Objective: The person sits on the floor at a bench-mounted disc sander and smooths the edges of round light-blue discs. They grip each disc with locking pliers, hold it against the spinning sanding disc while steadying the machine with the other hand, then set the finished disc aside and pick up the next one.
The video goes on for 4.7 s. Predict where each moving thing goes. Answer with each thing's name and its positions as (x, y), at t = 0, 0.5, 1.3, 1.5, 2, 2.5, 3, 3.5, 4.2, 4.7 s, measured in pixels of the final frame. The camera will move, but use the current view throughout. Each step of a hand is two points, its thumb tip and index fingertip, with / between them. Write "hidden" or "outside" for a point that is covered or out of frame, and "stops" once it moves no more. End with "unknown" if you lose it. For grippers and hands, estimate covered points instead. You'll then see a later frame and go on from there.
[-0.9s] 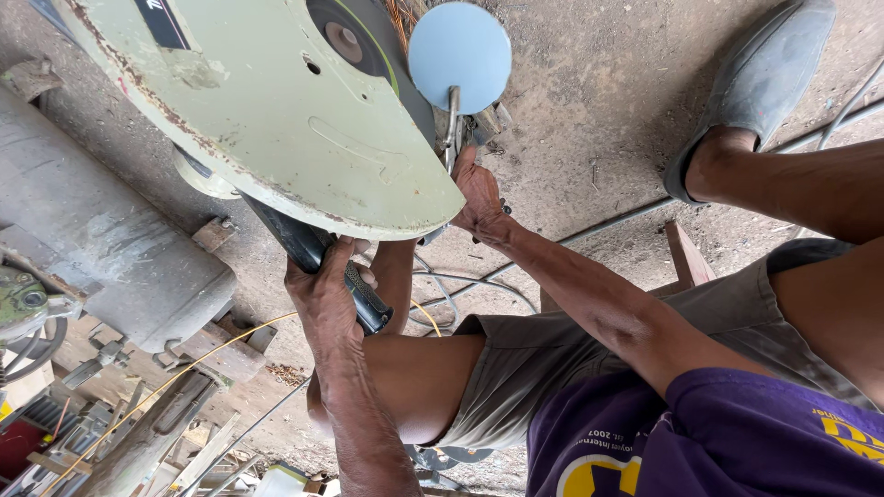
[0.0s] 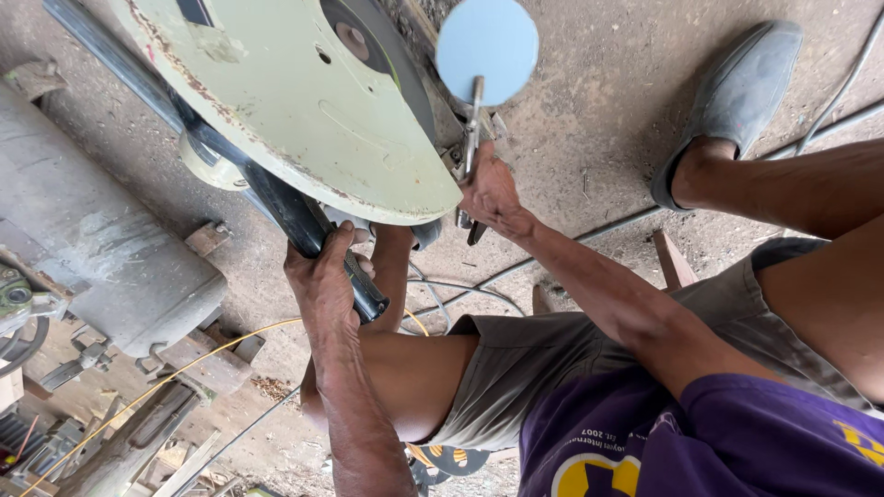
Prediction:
small light-blue disc: (486, 50) (453, 51) (455, 54) (457, 55) (452, 49) (452, 53) (459, 72) (456, 10) (439, 80) (430, 38)
metal locking pliers: (471, 138) (445, 129) (458, 138) (463, 140) (473, 130) (484, 128) (512, 129) (482, 106) (469, 154) (466, 118)
right hand: (437, 172)/(471, 157) (418, 184)/(457, 162) (434, 190)/(472, 166) (460, 188)/(483, 167) (496, 182)/(500, 159) (521, 173)/(515, 151) (542, 159)/(537, 141) (483, 147)/(500, 129) (470, 197)/(492, 169) (474, 159)/(491, 133)

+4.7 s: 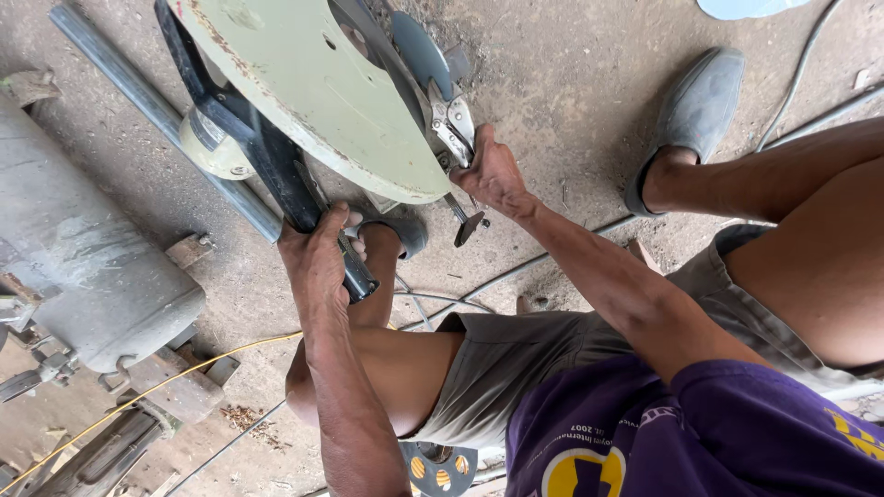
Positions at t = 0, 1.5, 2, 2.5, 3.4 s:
small light-blue disc: (421, 55) (445, 69) (446, 114) (453, 63) (469, 54)
metal locking pliers: (453, 130) (472, 146) (510, 148) (481, 126) (491, 126)
right hand: (460, 168)/(477, 144) (474, 189)/(479, 167) (539, 182)/(534, 162) (496, 111)/(465, 135) (492, 162)/(500, 150)

